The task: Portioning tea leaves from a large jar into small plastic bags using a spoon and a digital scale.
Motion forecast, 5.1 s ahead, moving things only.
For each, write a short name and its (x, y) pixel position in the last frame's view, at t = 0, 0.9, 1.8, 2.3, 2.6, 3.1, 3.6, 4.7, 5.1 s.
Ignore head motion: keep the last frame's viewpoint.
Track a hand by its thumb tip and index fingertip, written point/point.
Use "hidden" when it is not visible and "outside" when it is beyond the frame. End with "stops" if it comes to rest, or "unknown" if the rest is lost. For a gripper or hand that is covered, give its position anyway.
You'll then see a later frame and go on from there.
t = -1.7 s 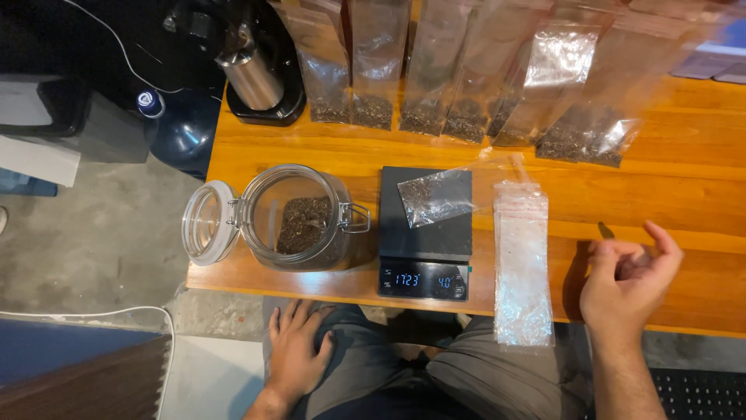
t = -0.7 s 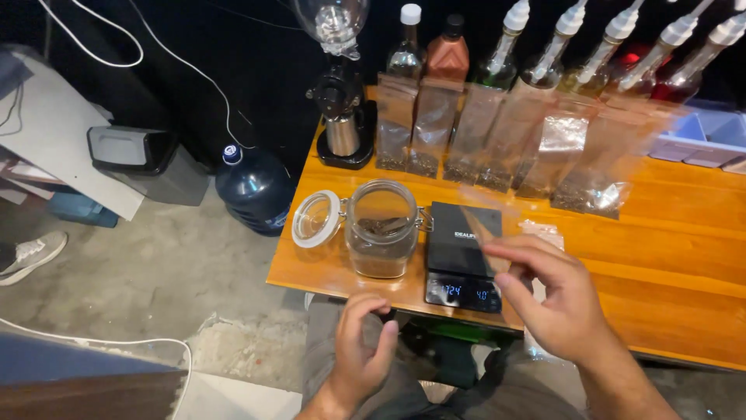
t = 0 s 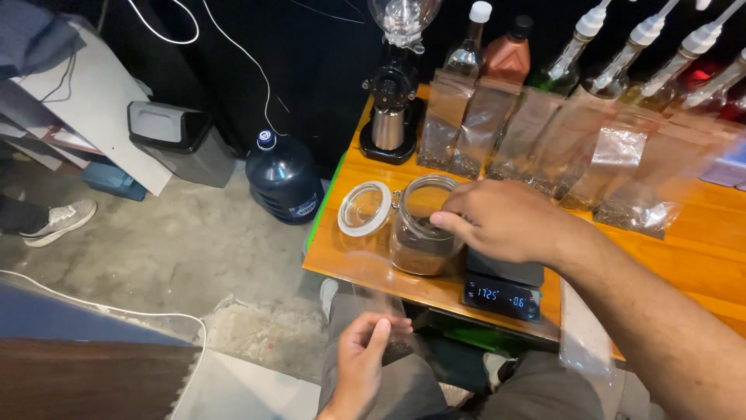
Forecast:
clear plastic bag with tea leaves: (379, 309) (375, 303) (401, 290) (415, 302) stops
long metal spoon: (429, 224) (431, 217) (497, 182) (506, 180) (487, 205) stops
left hand: (386, 319)/(399, 324) (383, 315)/(380, 322) (389, 309)/(416, 298) (397, 305)/(430, 299) stops
right hand: (434, 218)/(455, 230) (432, 205)/(425, 211) (548, 154)/(530, 160) (559, 155)/(542, 155) (528, 171)/(511, 179) (524, 174)/(508, 182) stops

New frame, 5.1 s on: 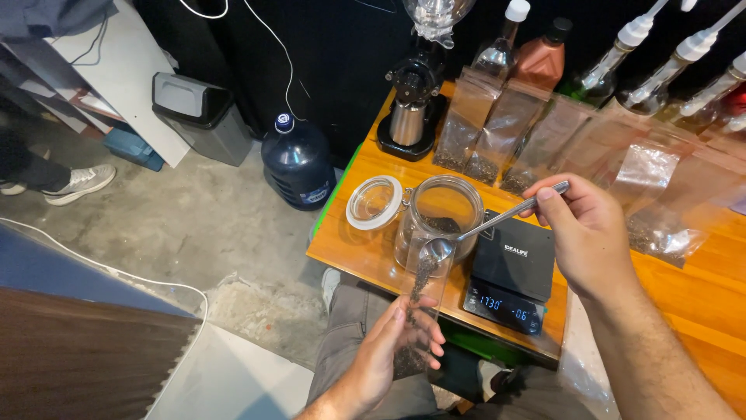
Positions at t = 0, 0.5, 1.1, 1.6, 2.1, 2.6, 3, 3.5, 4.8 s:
clear plastic bag with tea leaves: (420, 308) (420, 307) (414, 304) (495, 302) (553, 284) (548, 246) (545, 253) (545, 253) (548, 246)
long metal spoon: (499, 218) (500, 219) (464, 193) (445, 224) stops
left hand: (402, 305)/(435, 305) (403, 306)/(437, 305) (394, 310)/(432, 305) (463, 326)/(512, 321) (476, 354)/(480, 341) (394, 361)/(395, 348) (391, 352)/(395, 330) (390, 349)/(393, 328) (384, 349)/(388, 327)
right hand: (543, 189)/(526, 196) (546, 189)/(529, 196) (524, 169)/(514, 160) (530, 306)/(529, 308) (581, 284)/(585, 294) (582, 264)/(585, 275) (688, 339)/(687, 345) (662, 333)/(661, 334) (581, 278)/(578, 258)

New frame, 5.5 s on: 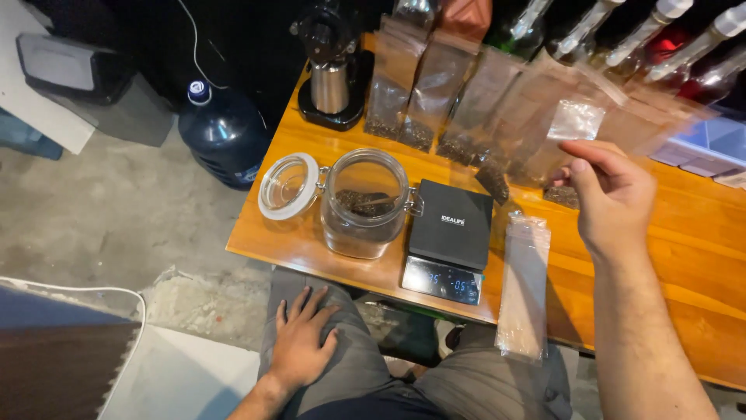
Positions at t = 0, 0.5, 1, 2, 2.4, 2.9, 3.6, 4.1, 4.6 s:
clear plastic bag with tea leaves: (536, 154) (513, 129) stops
clear plastic zip bag: hidden hidden hidden (531, 284) (535, 297) (381, 326) (319, 304) (330, 298) (373, 318)
left hand: (335, 330)/(340, 311) (333, 329)/(340, 307) (333, 329)/(338, 307) (336, 332)/(337, 310) (371, 333)/(378, 324) (392, 314)/(400, 315) (321, 311)/(329, 310) (354, 309)/(360, 313) (382, 321)/(379, 325)
right hand: (572, 161)/(563, 150) (529, 145)/(531, 130) (570, 176)/(563, 164) (561, 298)/(565, 297) (528, 319)/(534, 316) (419, 350)/(406, 336) (346, 349)/(344, 305) (378, 328)/(378, 324) (382, 338)/(381, 342)

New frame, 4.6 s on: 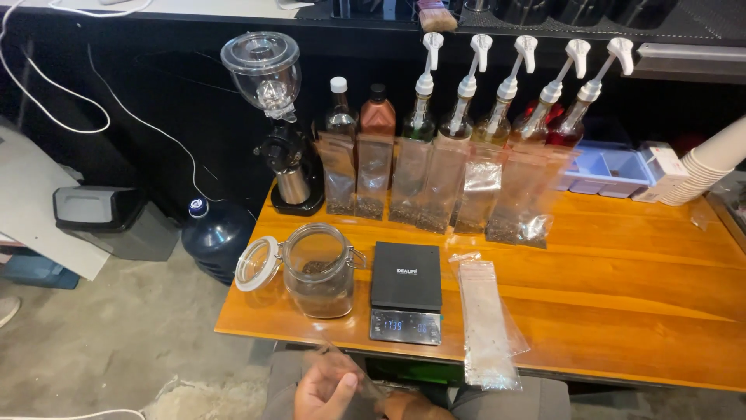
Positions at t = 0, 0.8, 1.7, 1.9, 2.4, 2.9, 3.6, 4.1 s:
clear plastic zip bag: (344, 373) (312, 396) (325, 375) (342, 365) (323, 358) (284, 351) (292, 353) (284, 351)
left hand: (352, 374)/(350, 379) (330, 397)/(321, 400) (340, 391)/(319, 352) (341, 377)/(346, 353) (335, 358)/(338, 365) (302, 352)/(296, 362) (303, 357)/(302, 358) (298, 352)/(296, 353)
right hand: (372, 404)/(375, 411) outside (336, 362)/(333, 372) (342, 366)/(334, 372) (363, 283)/(355, 270) (298, 271)/(345, 271) (296, 265)/(298, 265) (295, 250)/(305, 261)

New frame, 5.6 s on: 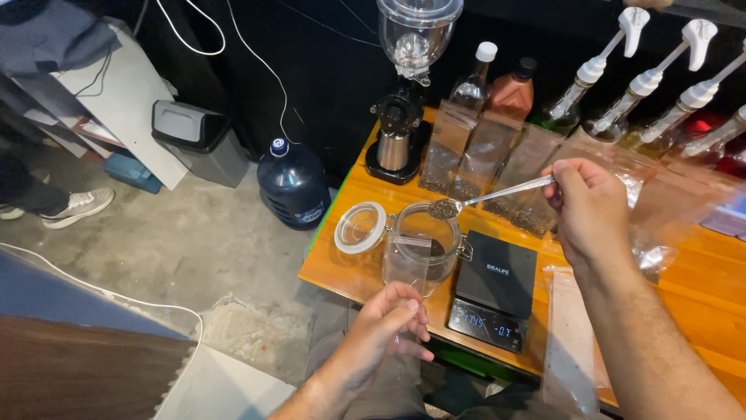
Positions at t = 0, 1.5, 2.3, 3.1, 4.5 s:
long metal spoon: (495, 195) (453, 211) (457, 228) (488, 198) (436, 233)
clear plastic zip bag: (404, 303) (374, 300) (391, 303) (397, 306) (365, 294)
left hand: (417, 305)/(420, 303) (372, 290)/(395, 287) (400, 304)/(402, 301) (407, 308)/(410, 298) (363, 285)/(378, 283)
right hand: (556, 169)/(544, 175) (486, 182)/(477, 190) (498, 195)/(485, 207) (548, 167)/(534, 172) (447, 211)/(442, 229)

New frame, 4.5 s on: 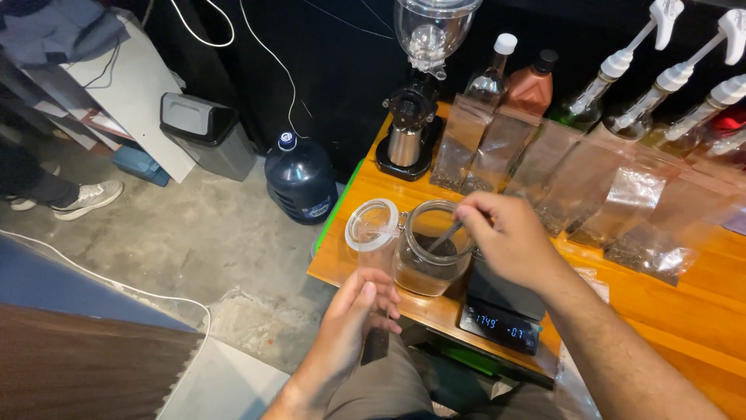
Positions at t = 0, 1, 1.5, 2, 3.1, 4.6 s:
long metal spoon: (449, 232) (483, 212) (466, 221) (498, 197) (466, 221) (478, 217)
clear plastic zip bag: (375, 294) (409, 310) (410, 310) (395, 293) (375, 286) (408, 310)
left hand: (374, 285)/(389, 282) (399, 290)/(422, 294) (399, 287)/(423, 291) (384, 283)/(408, 279) (368, 270)/(393, 273) (404, 291)/(423, 294)
right hand: (461, 210)/(456, 228) (544, 173)/(531, 180) (523, 175)/(508, 186) (552, 164)/(536, 173) (504, 191)/(494, 198) (544, 178)/(530, 185)

